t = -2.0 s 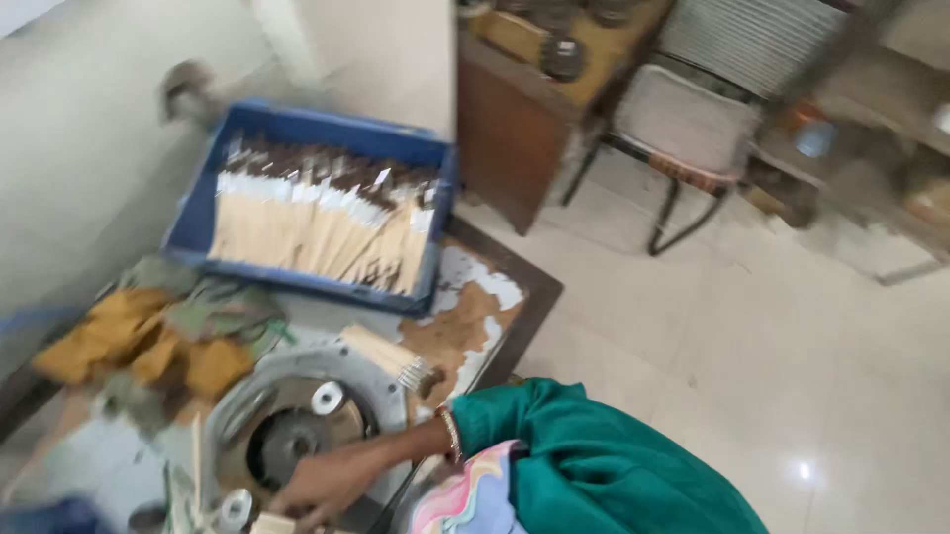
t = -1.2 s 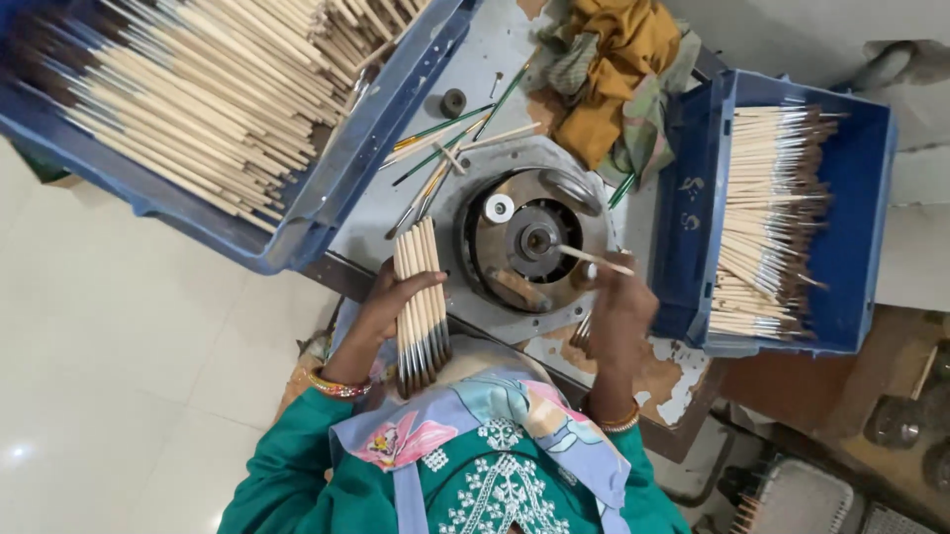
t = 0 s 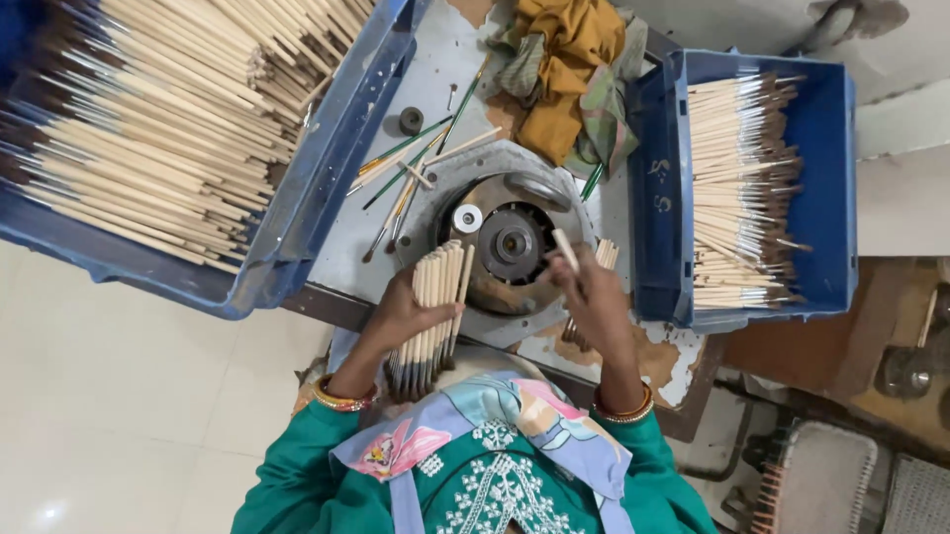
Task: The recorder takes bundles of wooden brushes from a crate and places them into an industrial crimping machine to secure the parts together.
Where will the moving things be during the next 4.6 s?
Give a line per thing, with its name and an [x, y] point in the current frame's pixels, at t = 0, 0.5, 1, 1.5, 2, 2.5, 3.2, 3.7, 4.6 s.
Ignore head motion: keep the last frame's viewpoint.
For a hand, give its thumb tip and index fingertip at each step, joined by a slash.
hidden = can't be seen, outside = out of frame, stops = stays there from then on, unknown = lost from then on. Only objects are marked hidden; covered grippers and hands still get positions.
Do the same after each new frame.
large bundle of wooden brushes: [430, 316] [457, 321] [428, 318] [425, 313] [433, 310] [424, 321] [436, 309] stops
small bunch of wooden brushes: [567, 255] [508, 295] [536, 246] [532, 239] [587, 262] [537, 252] [600, 270] [532, 247] [540, 247]
left hand: [461, 315]/[453, 278] [481, 331]/[482, 285] [450, 298]/[443, 280] [445, 296]/[438, 281] [465, 305]/[451, 265] [432, 287]/[433, 278] [467, 305]/[456, 273] [442, 287]/[441, 281] [455, 303]/[450, 283]
right hand: [548, 276]/[545, 268] [521, 307]/[513, 296] [542, 254]/[543, 248] [529, 244]/[535, 238] [557, 278]/[545, 267] [535, 263]/[537, 247] [555, 278]/[549, 271] [534, 256]/[540, 245] [544, 264]/[545, 243]

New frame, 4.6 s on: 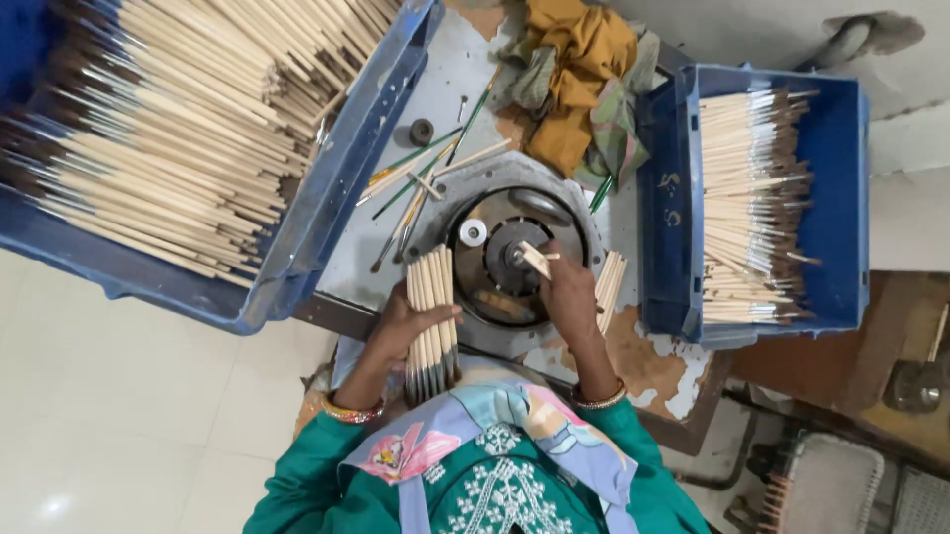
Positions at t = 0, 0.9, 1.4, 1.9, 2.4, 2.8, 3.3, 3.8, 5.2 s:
large bundle of wooden brushes: [430, 323] [433, 326] [426, 331] [449, 332] [427, 329] [431, 328] [435, 332] [433, 329] [443, 325]
small bunch of wooden brushes: [537, 261] [596, 277] [526, 265] [497, 316] [525, 268] [533, 266] [528, 270] [524, 266] [500, 305]
left hand: [454, 317]/[449, 297] [465, 325]/[455, 299] [440, 308]/[437, 298] [474, 338]/[465, 296] [450, 313]/[439, 295] [454, 314]/[446, 294] [461, 318]/[453, 301] [457, 316]/[447, 295] [468, 331]/[463, 289]
right hand: [541, 277]/[543, 257] [553, 285]/[557, 275] [529, 274]/[537, 260] [506, 326]/[514, 309] [533, 283]/[538, 255] [533, 277]/[539, 255] [547, 280]/[547, 254] [529, 270]/[534, 258] [501, 304]/[508, 284]

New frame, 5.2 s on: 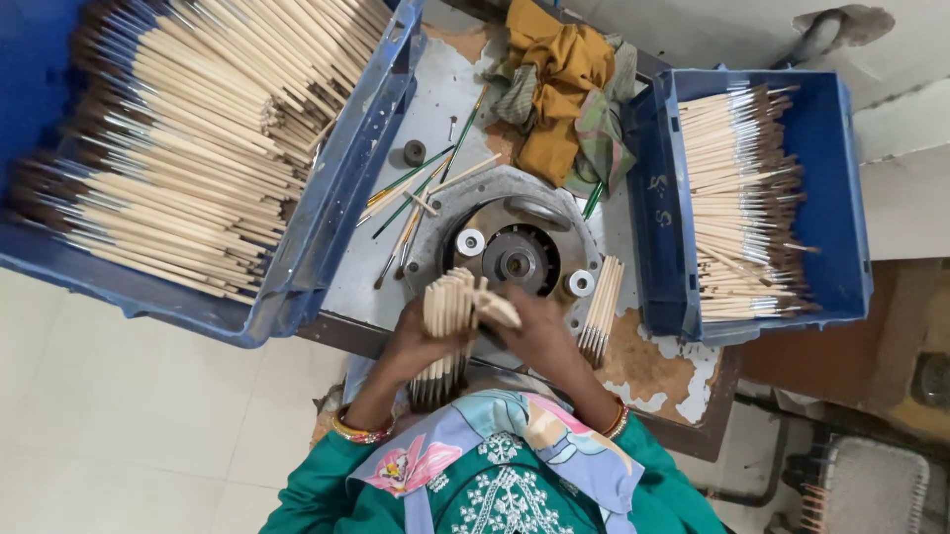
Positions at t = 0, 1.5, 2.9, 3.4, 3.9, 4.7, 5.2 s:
large bundle of wooden brushes: [444, 332] [429, 338] [423, 335] [437, 332] [425, 330] [442, 332] [423, 339]
small bunch of wooden brushes: [499, 310] [524, 276] [522, 276] [508, 299] [520, 271] [518, 308] [525, 279]
left hand: [468, 337]/[462, 297] [450, 312]/[448, 305] [441, 314]/[441, 305] [462, 330]/[458, 306] [440, 310]/[439, 301] [467, 339]/[465, 301] [443, 315]/[439, 305]
right hand: [499, 309]/[505, 289] [539, 283]/[539, 252] [529, 285]/[531, 257] [508, 296]/[514, 272] [532, 283]/[534, 251] [499, 326]/[505, 304] [531, 284]/[538, 267]

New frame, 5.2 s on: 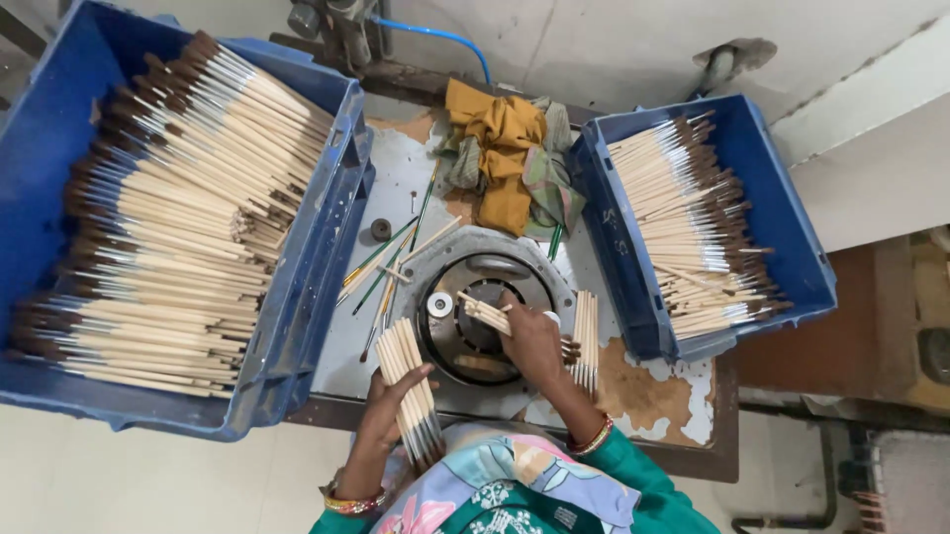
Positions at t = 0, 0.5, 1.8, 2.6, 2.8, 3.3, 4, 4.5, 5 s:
large bundle of wooden brushes: [411, 395] [399, 384] [407, 383] [412, 381] [417, 384] [415, 384] [434, 387] [405, 392] [413, 382]
small bunch of wooden brushes: [494, 317] [516, 303] [694, 261] hidden hidden hidden hidden hidden hidden
small bunch of wooden brushes: hidden hidden hidden hidden hidden hidden hidden [548, 308] [498, 295]
left hand: [425, 368]/[423, 359] [417, 372]/[413, 362] [422, 365]/[418, 358] [429, 365]/[422, 356] [433, 366]/[427, 357] [433, 366]/[425, 355] [456, 379]/[451, 363] [405, 362]/[408, 357] [422, 372]/[423, 363]
right hand: [501, 322]/[504, 304] [521, 313]/[528, 289] [697, 259]/[702, 250] [704, 254]/[705, 248] [694, 244]/[696, 230] [671, 238]/[681, 228] [533, 320]/[532, 299] [556, 297]/[553, 296] [488, 301]/[493, 300]

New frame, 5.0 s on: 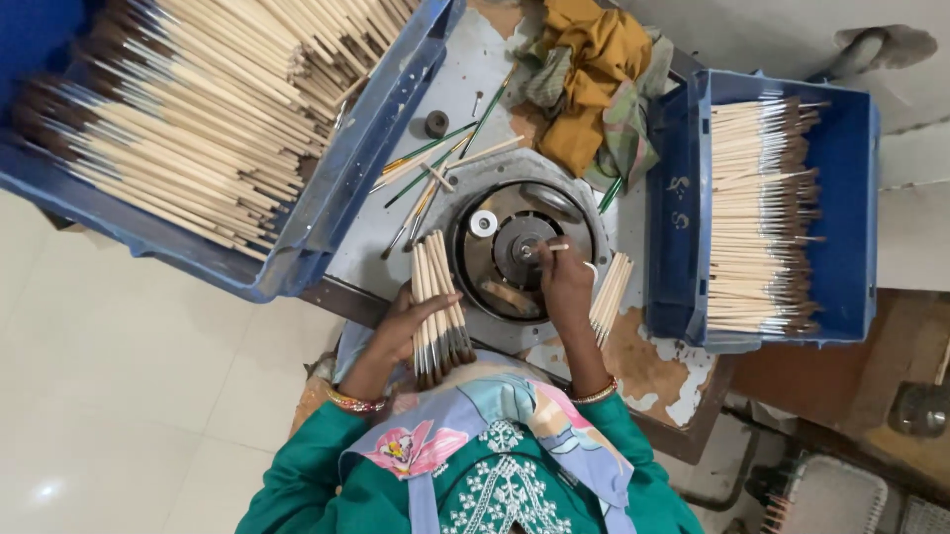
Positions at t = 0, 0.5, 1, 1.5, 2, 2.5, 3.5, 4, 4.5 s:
large bundle of wooden brushes: [438, 306] [458, 311] [432, 310] [439, 303] [443, 310] [435, 307] [433, 311] [460, 312] [428, 320]
small bunch of wooden brushes: [552, 248] [525, 281] [547, 255] [559, 242] [553, 253] [544, 252] [540, 259] [537, 286] [548, 265]
left hand: [451, 299]/[451, 290] [479, 331]/[479, 294] [449, 300]/[447, 292] [459, 305]/[458, 291] [461, 299]/[459, 290] [451, 300]/[449, 291] [454, 302]/[449, 293] [480, 319]/[477, 294] [444, 297]/[441, 290]
right hand: [541, 251]/[545, 252] [538, 281]/[537, 270] [549, 261]/[551, 254] [550, 257]/[553, 249] [567, 270]/[567, 249] [547, 261]/[549, 249] [544, 269]/[557, 248] [541, 298]/[543, 286] [550, 273]/[554, 259]

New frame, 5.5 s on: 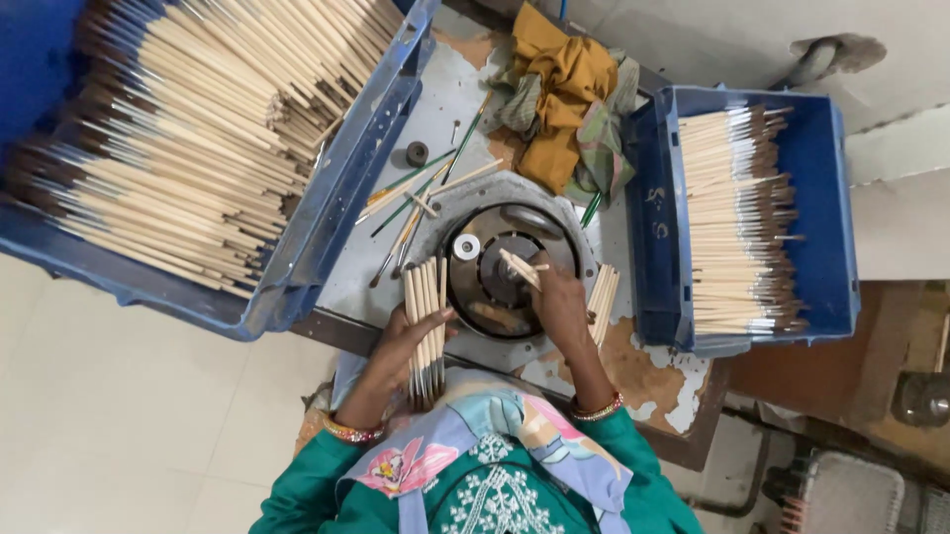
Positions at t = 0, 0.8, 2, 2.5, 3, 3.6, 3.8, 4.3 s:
small bunch of wooden brushes: [524, 270] [532, 295] [587, 277] [517, 263] [511, 304] [516, 266] [515, 263] [564, 267]
left hand: [444, 316]/[444, 308] [464, 332]/[462, 303] [458, 318]/[455, 309] [433, 308]/[434, 302] [465, 331]/[459, 306] [435, 308]/[434, 301] [438, 316]/[438, 306] [452, 318]/[447, 307]
right hand: [534, 286]/[535, 260] [518, 305]/[524, 295] [539, 292]/[540, 277] [521, 273]/[530, 258] [502, 318]/[507, 300] [523, 276]/[529, 259] [524, 274]/[530, 259] [537, 284]/[542, 265]

